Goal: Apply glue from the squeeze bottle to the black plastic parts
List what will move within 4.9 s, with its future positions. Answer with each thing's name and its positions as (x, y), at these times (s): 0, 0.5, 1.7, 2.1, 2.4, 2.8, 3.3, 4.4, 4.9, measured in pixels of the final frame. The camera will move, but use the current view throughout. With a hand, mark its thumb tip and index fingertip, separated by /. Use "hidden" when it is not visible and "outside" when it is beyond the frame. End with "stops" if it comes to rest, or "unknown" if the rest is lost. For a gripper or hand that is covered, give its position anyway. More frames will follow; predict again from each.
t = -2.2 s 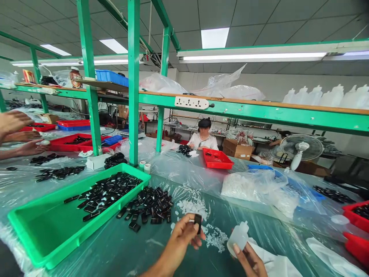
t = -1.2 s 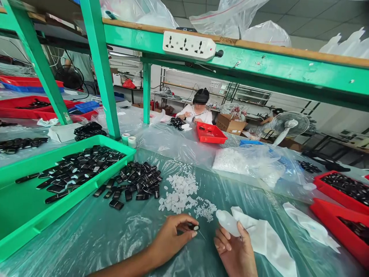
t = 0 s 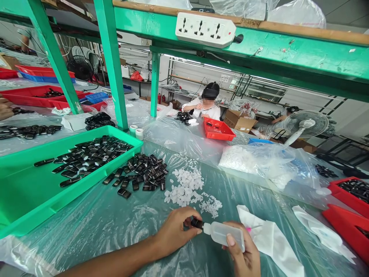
right hand: (229, 232)/(226, 228) (229, 231)/(226, 228) (231, 234)/(228, 229) (227, 236)/(227, 230) (228, 234)/(225, 229) (228, 235)/(227, 229) (227, 238)/(226, 231) (225, 239)/(226, 231) (235, 230)/(229, 227)

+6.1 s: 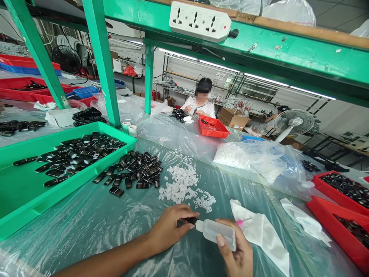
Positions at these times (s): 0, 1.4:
translucent squeeze glue bottle: (217, 233) (223, 228)
right hand: (218, 232)/(218, 225) (228, 224)/(221, 221)

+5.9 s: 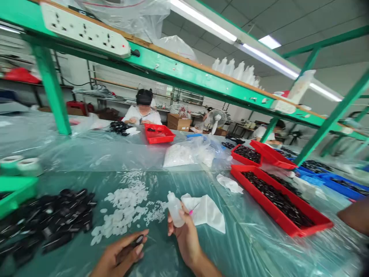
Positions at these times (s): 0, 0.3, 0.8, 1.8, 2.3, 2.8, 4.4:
translucent squeeze glue bottle: (175, 210) (174, 211) (165, 224) (160, 234) (164, 228) (176, 209) (176, 203)
small black plastic shell: (136, 242) (136, 247) (133, 245) (133, 246) (133, 245) (132, 249) (139, 258)
left hand: (142, 248)/(147, 233) (141, 249)/(147, 232) (140, 247)/(146, 231) (140, 247)/(145, 237) (140, 246)/(145, 232) (140, 249)/(146, 234) (148, 262)/(153, 246)
right hand: (180, 210)/(174, 206) (180, 209)/(175, 211) (174, 214)/(169, 226) (161, 231)/(163, 225) (169, 221)/(164, 220) (171, 213)/(176, 202) (188, 205)/(187, 197)

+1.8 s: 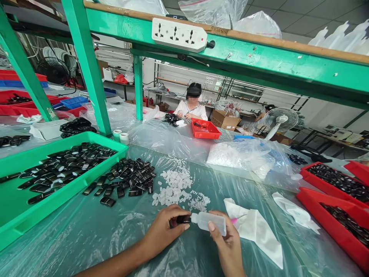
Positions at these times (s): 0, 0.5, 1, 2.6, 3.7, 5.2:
translucent squeeze glue bottle: (210, 222) (213, 219) (224, 206) (227, 201) (220, 221) (209, 232)
small black plastic shell: (183, 219) (184, 218) (184, 221) (188, 231) (186, 224) (182, 222)
left hand: (189, 224)/(193, 217) (190, 223)/(193, 213) (190, 225)/(195, 215) (196, 239)/(198, 228) (192, 229)/(195, 224) (189, 227)/(191, 222)
right hand: (211, 220)/(211, 216) (218, 215)/(211, 211) (219, 208)/(223, 199) (241, 209)/(241, 201) (225, 216)/(217, 219) (206, 231)/(208, 222)

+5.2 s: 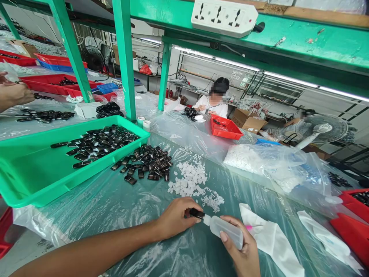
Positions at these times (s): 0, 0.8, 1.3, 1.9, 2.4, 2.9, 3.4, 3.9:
translucent squeeze glue bottle: (225, 230) (235, 222) (237, 206) stops
small black plastic shell: (197, 213) (197, 211) (202, 222) (203, 242) (203, 228) (202, 217) (200, 217) (199, 213)
tiny white plastic insert: hidden hidden hidden hidden (200, 192) (213, 207) (207, 215) (204, 212)
left hand: (203, 220)/(205, 216) (206, 220)/(207, 214) (209, 231)/(211, 228) (207, 252)/(216, 248) (207, 238)/(210, 237) (207, 223)/(210, 226) (207, 223)/(206, 232) (204, 217)/(200, 231)
right hand: (222, 228)/(223, 221) (239, 224)/(232, 210) (233, 208)/(239, 202) (213, 210)/(206, 202) (200, 193)/(196, 191) (218, 210)/(217, 207) (209, 218)/(209, 215) (205, 223)/(205, 209)

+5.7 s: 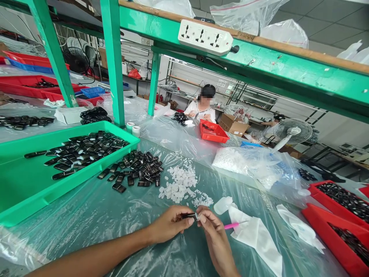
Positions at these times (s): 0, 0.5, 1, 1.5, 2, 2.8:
small black plastic shell: (188, 215) (180, 197) (184, 205) (188, 215) stops
tiny white plastic insert: (197, 217) (187, 225) (190, 220) (196, 215) (194, 216) hidden
left hand: (196, 218)/(199, 227) (188, 199)/(188, 206) (192, 207)/(193, 210) (196, 218)/(198, 226) (194, 218)/(194, 230) (193, 210)/(199, 224)
right hand: (202, 215)/(198, 219) (197, 215)/(196, 218) (193, 219)/(191, 221) (199, 218)/(198, 215) (198, 222)/(194, 216) (197, 218)/(196, 210)

